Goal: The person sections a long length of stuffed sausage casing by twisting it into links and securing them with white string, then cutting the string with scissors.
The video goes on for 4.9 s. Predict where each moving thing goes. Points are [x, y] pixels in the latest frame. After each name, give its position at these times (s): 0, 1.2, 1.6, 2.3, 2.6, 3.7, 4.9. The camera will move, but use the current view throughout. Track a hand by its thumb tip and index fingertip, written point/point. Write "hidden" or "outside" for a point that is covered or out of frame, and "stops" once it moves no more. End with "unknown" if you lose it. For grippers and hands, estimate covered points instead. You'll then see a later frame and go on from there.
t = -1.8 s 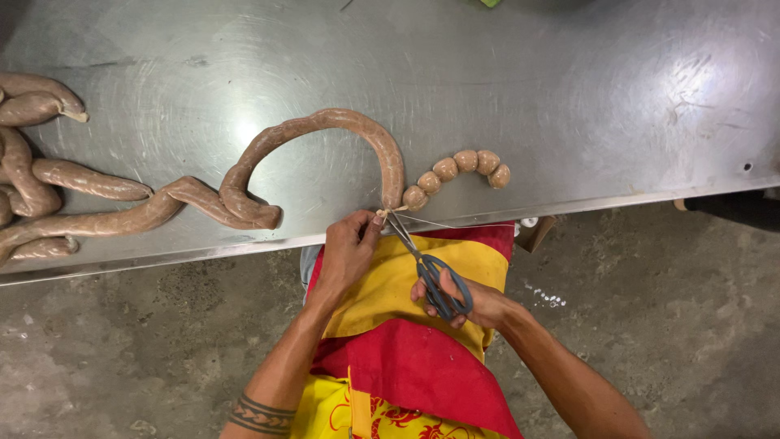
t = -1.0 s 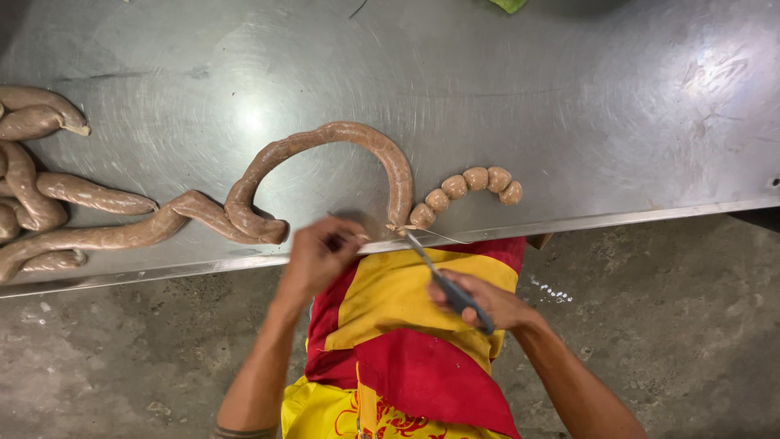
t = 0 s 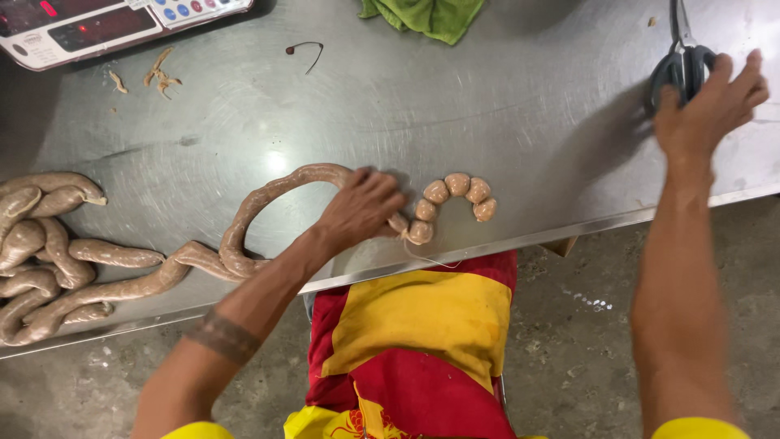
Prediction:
long sausage with tied links: [323, 173] [353, 163] [373, 151] [357, 158] [356, 158] [361, 144] [367, 148]
white string: [429, 260] [429, 260] [429, 260] [429, 260] [429, 260] [499, 202] [474, 196]
left hand: [390, 235]/[403, 202] [306, 231]/[269, 192] [298, 220]/[291, 203] [298, 215]/[289, 200] [299, 216]/[289, 202] [449, 116]/[464, 119] [404, 193]/[409, 204]
right hand: [676, 94]/[719, 64] [377, 174]/[371, 139] [296, 185]/[290, 141] [374, 139]/[372, 98] [372, 140]/[372, 97] [499, 164]/[514, 154] [497, 195]/[501, 152]

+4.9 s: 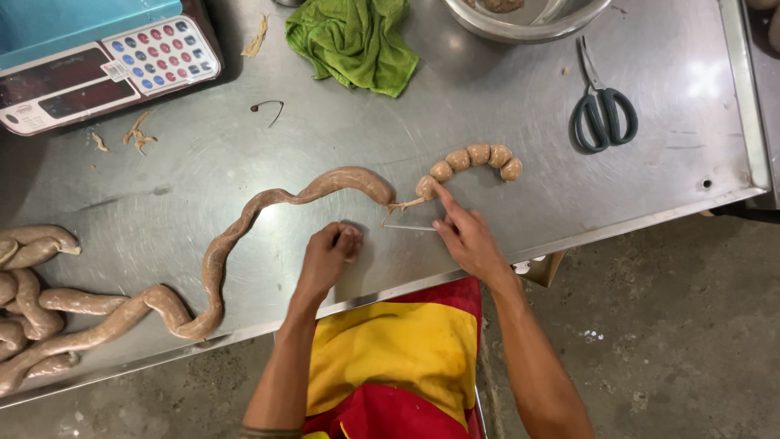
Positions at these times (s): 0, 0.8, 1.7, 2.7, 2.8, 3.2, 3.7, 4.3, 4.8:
long sausage with tied links: [314, 190] [349, 182] [309, 186] [311, 191] [314, 191] [308, 193] [294, 199] [311, 194] [307, 196]
white string: [412, 228] [432, 236] [409, 268] [445, 246] [463, 248] [473, 270] [377, 280] [411, 276] [440, 254]
left hand: [354, 229]/[360, 239] [384, 27]/[346, 10] [407, 189]/[385, 203] [376, 220]/[371, 234] [372, 226]/[367, 242] [380, 240]/[371, 249] [403, 284]/[399, 267] [380, 239]/[372, 240] [362, 242]/[369, 248]
right hand: [437, 225]/[436, 186] [470, 260]/[467, 237] [415, 276]/[410, 252] [509, 269]/[499, 273] [557, 275]/[549, 278] [576, 300]/[568, 304] [401, 236]/[392, 241] [441, 289]/[429, 292] [517, 264]/[504, 267]

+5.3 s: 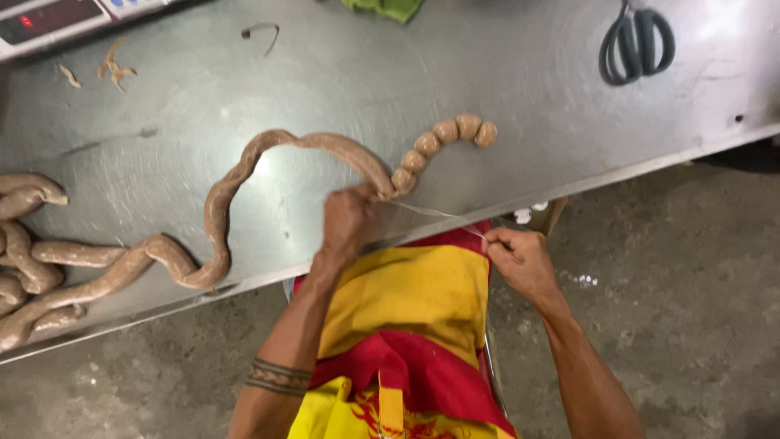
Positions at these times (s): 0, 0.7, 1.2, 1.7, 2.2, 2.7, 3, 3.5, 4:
long sausage with tied links: [314, 140] [297, 146] [308, 146] [314, 148] [304, 148] [311, 150] [316, 146] [313, 146] [282, 141]
white string: [439, 215] [361, 244] [401, 257] [432, 244] [366, 259] [398, 268] [444, 235] [437, 239] [460, 180]
left hand: [362, 195]/[369, 194] [380, 277]/[394, 254] [367, 217]/[366, 213] [360, 222]/[362, 222] [378, 287]/[391, 280] [374, 231]/[368, 223] [381, 228]/[376, 228] [360, 227]/[359, 219] [209, 254]/[212, 263]
right hand: [497, 246]/[491, 246] [398, 216]/[391, 191] [450, 274]/[436, 271] [496, 253]/[493, 251] [415, 267]/[396, 260] [433, 281]/[422, 277] [506, 249]/[497, 250] [502, 251]/[498, 254] [431, 164]/[418, 133]

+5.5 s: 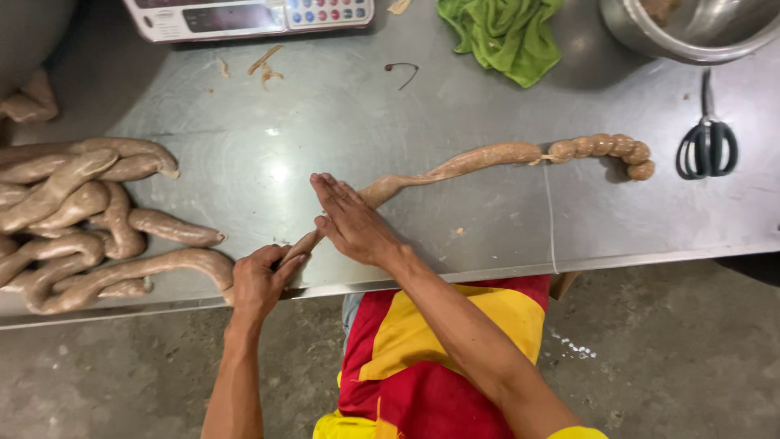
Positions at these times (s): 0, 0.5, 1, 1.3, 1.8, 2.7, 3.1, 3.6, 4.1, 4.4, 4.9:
long sausage with tied links: [390, 184] [404, 177] [408, 159] [407, 159] [465, 149] [429, 154] [432, 145] [416, 165] [402, 175] [473, 145] [481, 144]
small bent wire pricker: [406, 69] [406, 69] [406, 69] [406, 69] [406, 69] [412, 75] [510, 187] [460, 121] [417, 64] [403, 46] [403, 46]
left hand: [301, 259]/[291, 252] [271, 230]/[278, 237] [344, 211]/[339, 197] [336, 213]/[324, 199] [522, 46]/outside [401, 85]/[400, 82] [508, 194]/[515, 194] [491, 154]/[493, 133] [490, 156]/[492, 125] [514, 92]/[521, 51] [491, 125]/[478, 80]
right hand: [320, 218]/[318, 179] [507, 157]/[488, 135] [335, 188]/[334, 146] [491, 142]/[501, 106] [701, 156]/[725, 131] [524, 149]/[520, 133] [512, 186]/[506, 180] [514, 137]/[516, 138] [419, 43]/[421, 43] [528, 30]/[522, 26] [585, 158]/[609, 130]

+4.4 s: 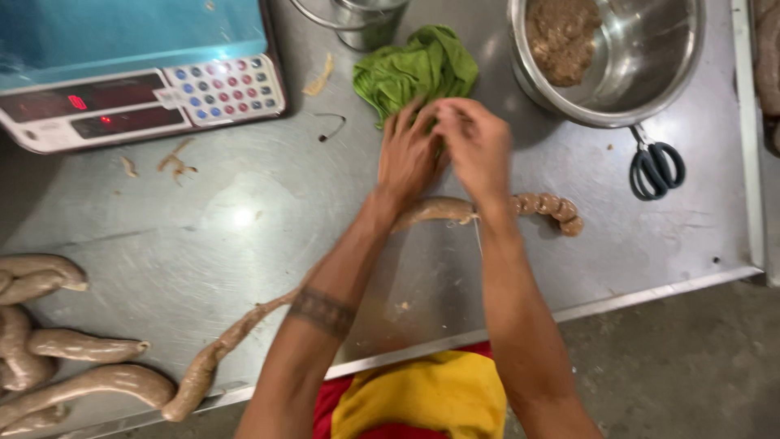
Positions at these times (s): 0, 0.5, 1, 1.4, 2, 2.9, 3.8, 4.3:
long sausage with tied links: [414, 211] [422, 209] [383, 204] [377, 223] [356, 230] [356, 232] [336, 245] [426, 223]
white string: [478, 238] [478, 238] [478, 238] [479, 276] [539, 358] [516, 325] [453, 311] [484, 332]
left hand: [447, 156]/[447, 118] [425, 199]/[404, 159] [328, 280]/[310, 287] [414, 269]/[426, 243] [446, 231]/[456, 220] [442, 227]/[467, 218] [421, 222]/[416, 208] [415, 248]/[442, 248]
right hand: [444, 114]/[439, 105] [523, 218]/[542, 189] [324, 242]/[317, 201] [496, 313]/[508, 313] outside outside [488, 399]/[479, 389] outside

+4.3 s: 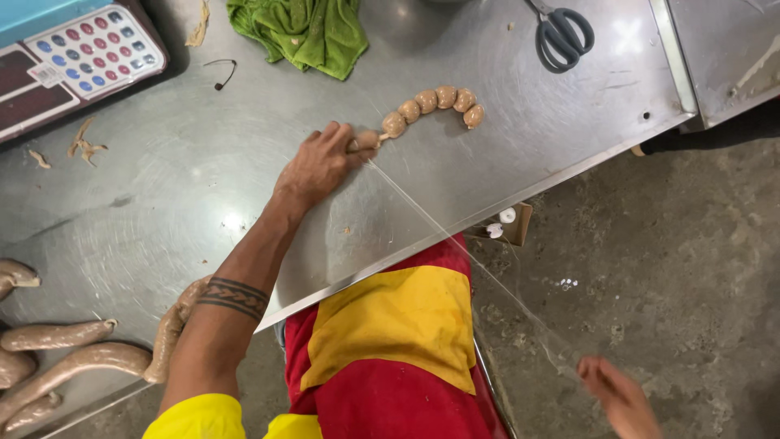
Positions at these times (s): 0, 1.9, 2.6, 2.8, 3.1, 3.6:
long sausage with tied links: [361, 143] [332, 150] [302, 166] [309, 158] [318, 181] [306, 188]
white string: [463, 248] [476, 215] [383, 255] [434, 263] [437, 285] [447, 203]
left hand: [347, 163]/[374, 157] [329, 185]/[341, 170] [304, 178]/[296, 165] [302, 174]/[297, 152] [318, 202]/[334, 192] [309, 211]/[326, 188]
right hand: [582, 372]/[592, 384] [685, 334]/[738, 330] [451, 319]/[446, 294] [581, 378]/[568, 385] [565, 399]/[555, 378] [672, 269]/[710, 253]

